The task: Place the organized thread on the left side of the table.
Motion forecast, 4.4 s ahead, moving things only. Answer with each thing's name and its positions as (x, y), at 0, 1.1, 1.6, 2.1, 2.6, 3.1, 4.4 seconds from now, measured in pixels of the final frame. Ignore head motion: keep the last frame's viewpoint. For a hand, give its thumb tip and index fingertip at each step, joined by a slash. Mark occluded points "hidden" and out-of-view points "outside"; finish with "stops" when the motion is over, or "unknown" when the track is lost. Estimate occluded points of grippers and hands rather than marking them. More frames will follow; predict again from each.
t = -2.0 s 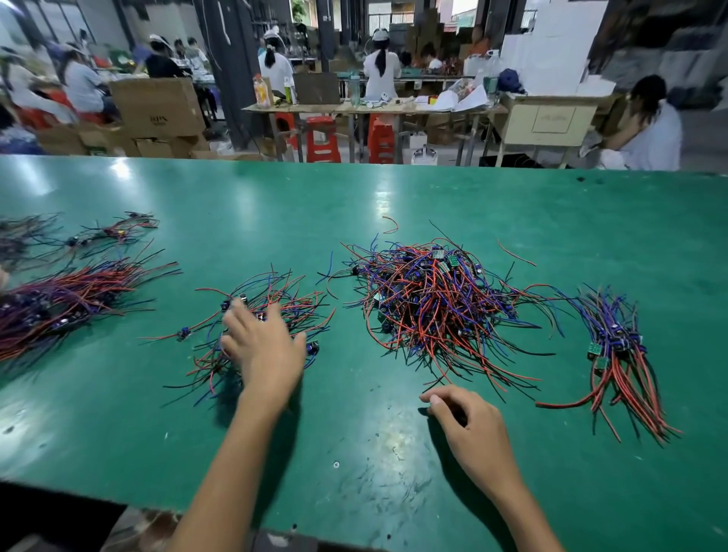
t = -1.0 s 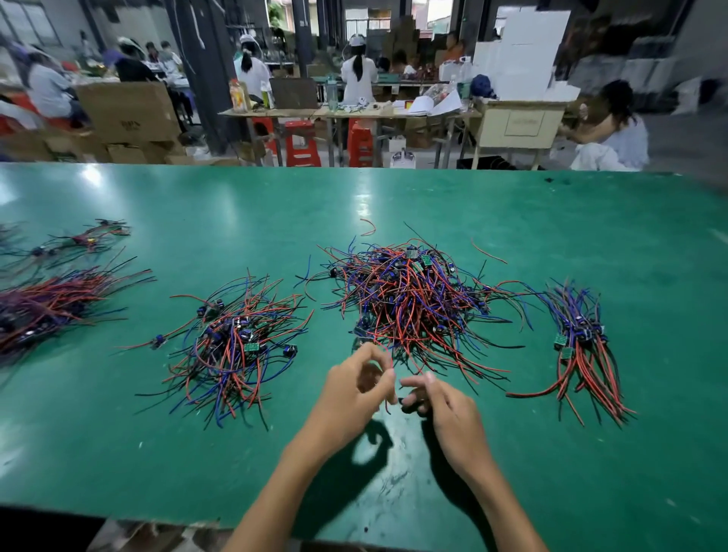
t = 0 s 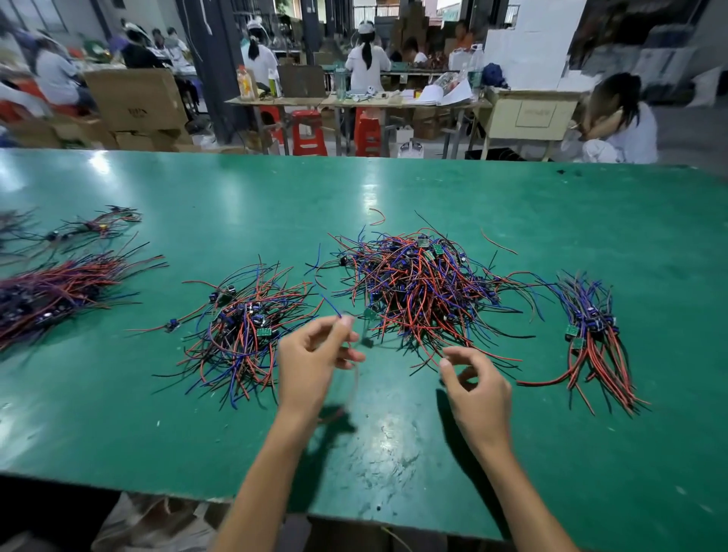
small circuit board with red and blue wires: hidden hidden (410, 383) (427, 374) (429, 371) (430, 387) (420, 345)
left hand: (348, 320)/(354, 323) (379, 345)/(374, 340) (416, 392)/(415, 373) (431, 383)/(420, 378) (425, 377)/(429, 372) (429, 377)/(433, 384) (419, 327)/(424, 337)
right hand: (442, 360)/(443, 355) (425, 362)/(433, 366) (427, 367)/(425, 367) (428, 371)/(435, 363) (440, 362)/(447, 346) (432, 362)/(421, 363) (422, 369)/(430, 343)

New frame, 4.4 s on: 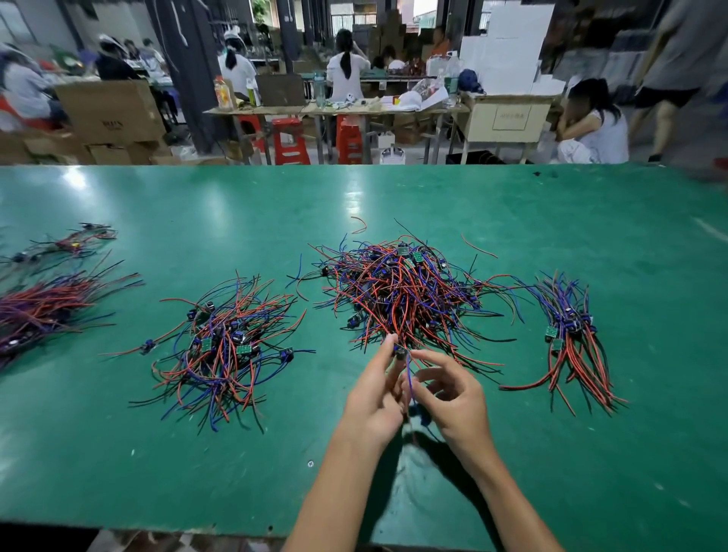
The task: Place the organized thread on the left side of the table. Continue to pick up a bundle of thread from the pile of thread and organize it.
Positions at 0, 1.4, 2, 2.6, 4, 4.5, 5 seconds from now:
small circuit board with red and blue wires: (402, 355) (424, 390) (424, 399) (431, 392) (419, 379) (424, 378) (552, 310)
left hand: (400, 337)/(405, 347) (422, 378)/(433, 381) (423, 383)/(430, 390) (430, 391)/(438, 408) (402, 392)/(404, 385) (405, 389)/(401, 384) (356, 363)/(381, 376)
right hand: (404, 380)/(411, 353) (425, 369)/(422, 376) (425, 370)/(418, 368) (431, 369)/(422, 378) (451, 367)/(444, 356) (456, 361)/(445, 361) (554, 266)/(549, 269)

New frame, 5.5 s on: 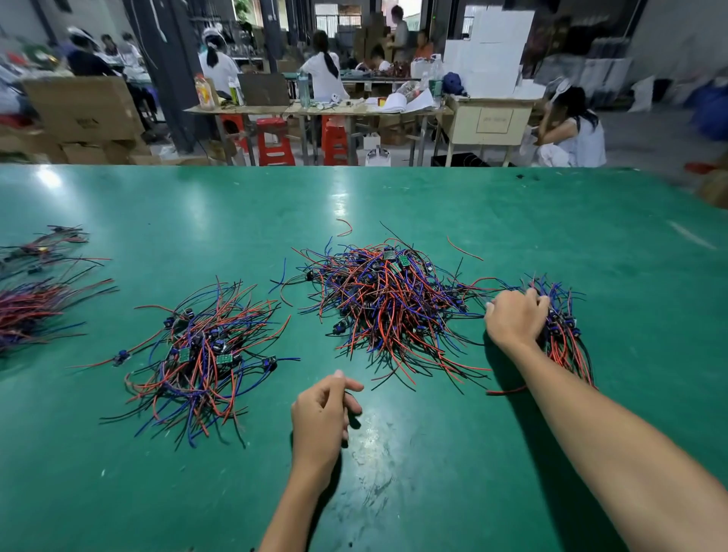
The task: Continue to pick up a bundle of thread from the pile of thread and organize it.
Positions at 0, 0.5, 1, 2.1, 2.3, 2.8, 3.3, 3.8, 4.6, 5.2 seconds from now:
small circuit board with red and blue wires: hidden (395, 365) (355, 380) (353, 364) (319, 366) (251, 311) hidden hidden hidden hidden
thin blue wire piece: hidden hidden hidden hidden hidden hidden (383, 401) (239, 330) hidden hidden
small circuit board with red and blue wires: hidden hidden hidden hidden hidden hidden hidden hidden (384, 255) (352, 377)
left hand: (339, 373)/(361, 390) (364, 359)/(391, 371) (357, 369)/(365, 379) (354, 375)/(370, 376) (328, 370)/(334, 367) (250, 334)/(259, 323) (342, 385)/(345, 365) (248, 328)/(245, 325) (332, 355)/(345, 350) (338, 368)/(346, 366)
right hand: (493, 297)/(497, 309) (407, 370)/(409, 369) (397, 394)/(401, 407) (363, 424)/(368, 383) (365, 423)/(374, 380) (414, 392)/(421, 371) (404, 405)/(393, 407) (407, 374)/(411, 355) (391, 261)/(392, 259) (389, 376)/(409, 350)

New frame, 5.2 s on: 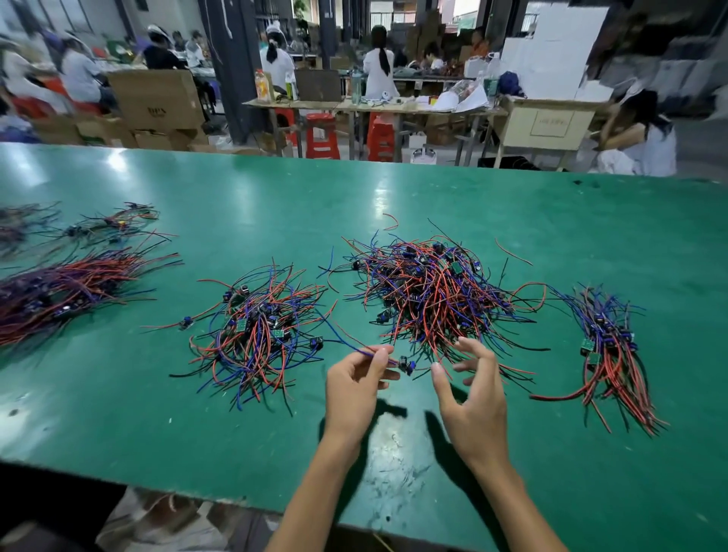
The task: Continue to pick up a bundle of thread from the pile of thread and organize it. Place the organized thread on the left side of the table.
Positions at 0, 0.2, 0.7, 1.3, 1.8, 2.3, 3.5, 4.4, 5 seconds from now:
small circuit board with red and blue wires: (398, 363) (334, 324) hidden hidden hidden hidden hidden hidden hidden
small circuit board with red and blue wires: hidden hidden (409, 379) (414, 360) (447, 369) (469, 372) (441, 395) (437, 420) (428, 370)
left hand: (385, 352)/(393, 352) (324, 311)/(328, 305) (396, 339)/(410, 361) (407, 370)/(409, 364) (401, 371)/(397, 343) (461, 375)/(457, 377) (440, 384)/(448, 389) (452, 411)/(449, 419) (419, 357)/(427, 354)
right hand: (435, 366)/(457, 343) (442, 370)/(449, 362) (421, 379)/(426, 389) (462, 352)/(421, 360) (504, 356)/(457, 371) (565, 364)/(489, 358) (449, 371)/(444, 368) (503, 366)/(493, 359) (440, 376)/(440, 372)

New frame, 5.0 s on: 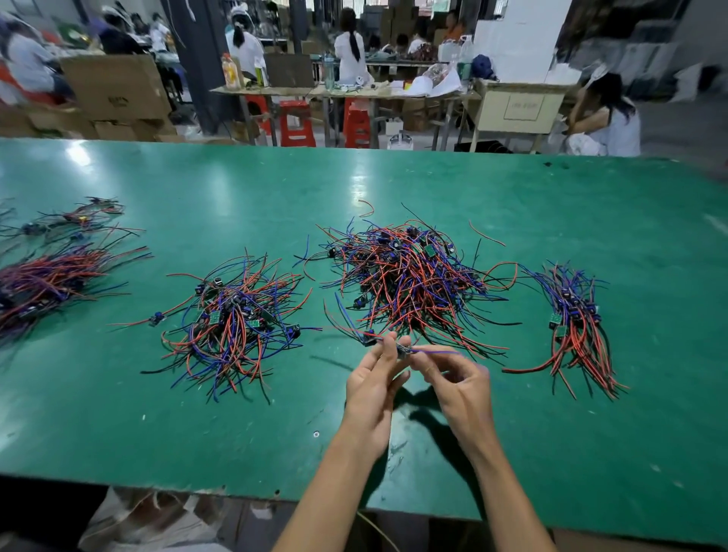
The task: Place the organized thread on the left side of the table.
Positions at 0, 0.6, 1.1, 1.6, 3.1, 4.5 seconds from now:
small circuit board with red and blue wires: (403, 351) (424, 375) (429, 379) (433, 392) (426, 356) hidden
left hand: (393, 338)/(402, 335) (420, 348)/(427, 354) (436, 361)/(444, 370) (446, 381)/(450, 388) (388, 370)/(392, 358) (348, 341)/(361, 351)
right hand: (415, 356)/(414, 352) (427, 355)/(428, 372) (439, 349)/(427, 352) (456, 349)/(442, 349) (465, 353)/(456, 338) (492, 280)/(486, 283)

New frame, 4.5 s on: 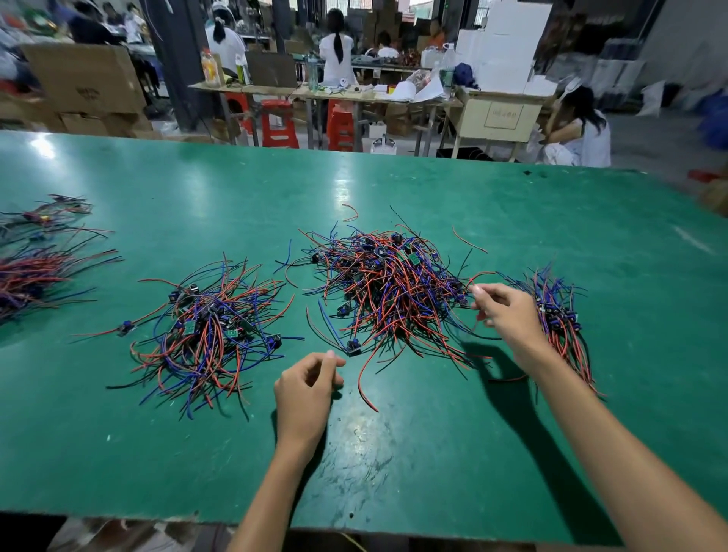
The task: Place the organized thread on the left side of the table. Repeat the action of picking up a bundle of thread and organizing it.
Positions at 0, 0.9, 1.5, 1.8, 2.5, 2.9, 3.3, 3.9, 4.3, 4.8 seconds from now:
small circuit board with red and blue wires: (414, 259) (419, 262) (385, 332) (367, 352) (367, 362) (379, 347) (262, 297) (235, 303) stops
small circuit board with red and blue wires: (354, 345) (354, 345) (354, 345) (354, 345) (354, 345) (353, 345) (352, 345) (382, 344) (414, 357) (424, 376)
left hand: (330, 352)/(344, 363) (332, 354)/(346, 366) (383, 328)/(391, 323) (382, 349)/(367, 339) (364, 358)/(366, 354) (382, 355)/(385, 352) (271, 306)/(272, 296) (362, 347)/(379, 351) (398, 350)/(405, 344) (378, 388)/(375, 343)
right hand: (475, 288)/(470, 291) (425, 267)/(428, 284) (387, 346)/(378, 355) (392, 362)/(375, 374) (396, 360)/(373, 376) (387, 338)/(372, 331) (352, 353)/(353, 349) (387, 333)/(380, 330) (427, 352)/(417, 347) (433, 364)/(428, 353)

